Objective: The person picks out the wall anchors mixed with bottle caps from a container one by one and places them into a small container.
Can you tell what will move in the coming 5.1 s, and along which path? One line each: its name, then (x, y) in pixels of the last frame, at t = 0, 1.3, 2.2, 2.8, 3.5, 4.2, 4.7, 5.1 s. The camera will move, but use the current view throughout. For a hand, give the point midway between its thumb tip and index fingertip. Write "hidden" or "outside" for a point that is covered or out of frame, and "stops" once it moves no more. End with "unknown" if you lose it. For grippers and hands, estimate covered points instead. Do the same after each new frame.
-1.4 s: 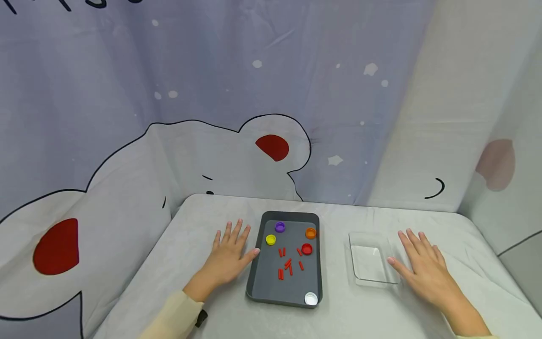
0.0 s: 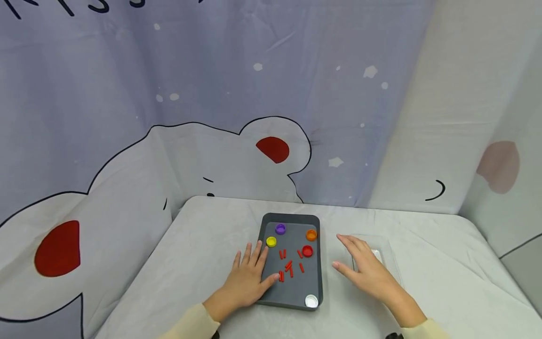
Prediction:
red wall anchor: (302, 267) (302, 267) (302, 267) (303, 267) (307, 263) (335, 247) (356, 248) (362, 247)
right hand: (331, 247) (299, 267) (297, 268) (299, 269) (302, 263) (330, 248) (352, 249) (358, 249)

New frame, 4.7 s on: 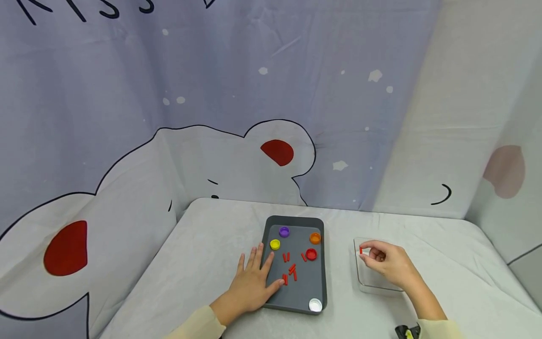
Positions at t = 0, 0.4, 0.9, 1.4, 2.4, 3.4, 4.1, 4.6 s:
red wall anchor: (361, 251) (367, 251) (363, 274) stops
right hand: (356, 252) (362, 252) (358, 249) (328, 255) (298, 272) (291, 275) (293, 276) (297, 275)

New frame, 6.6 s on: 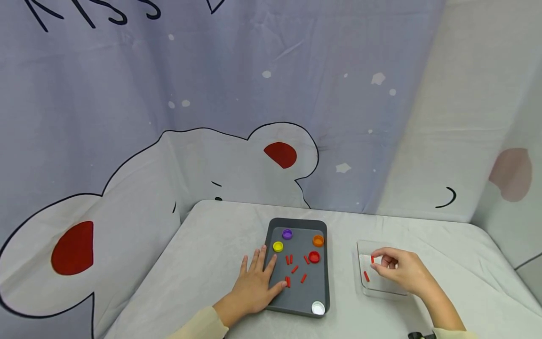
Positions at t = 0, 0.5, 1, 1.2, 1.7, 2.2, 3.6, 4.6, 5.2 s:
red wall anchor: (373, 259) (380, 261) (372, 273) stops
right hand: (368, 261) (375, 262) (367, 260) (356, 261) (333, 262) (316, 266) (300, 278) stops

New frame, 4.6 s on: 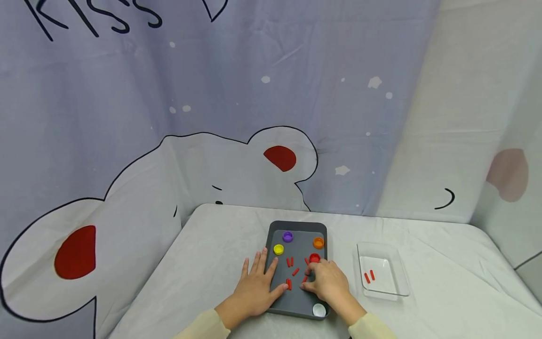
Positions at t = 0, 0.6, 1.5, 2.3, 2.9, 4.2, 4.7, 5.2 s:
red wall anchor: (306, 279) (305, 278) (304, 279) (306, 278) (307, 278) (310, 278) (314, 274) (326, 264)
right hand: (301, 280) (301, 279) (302, 280) (301, 278) (304, 278) (307, 280) (310, 276) (322, 264)

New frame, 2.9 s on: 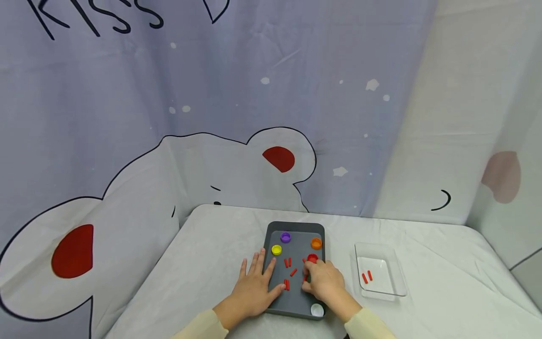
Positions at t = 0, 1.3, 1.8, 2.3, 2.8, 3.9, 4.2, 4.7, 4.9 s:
red wall anchor: (305, 278) (308, 279) (312, 274) (324, 264) (348, 258) (384, 262) (383, 272) stops
right hand: (302, 278) (305, 280) (308, 276) (320, 264) (344, 260) (379, 263) (380, 262) (363, 260) (351, 258)

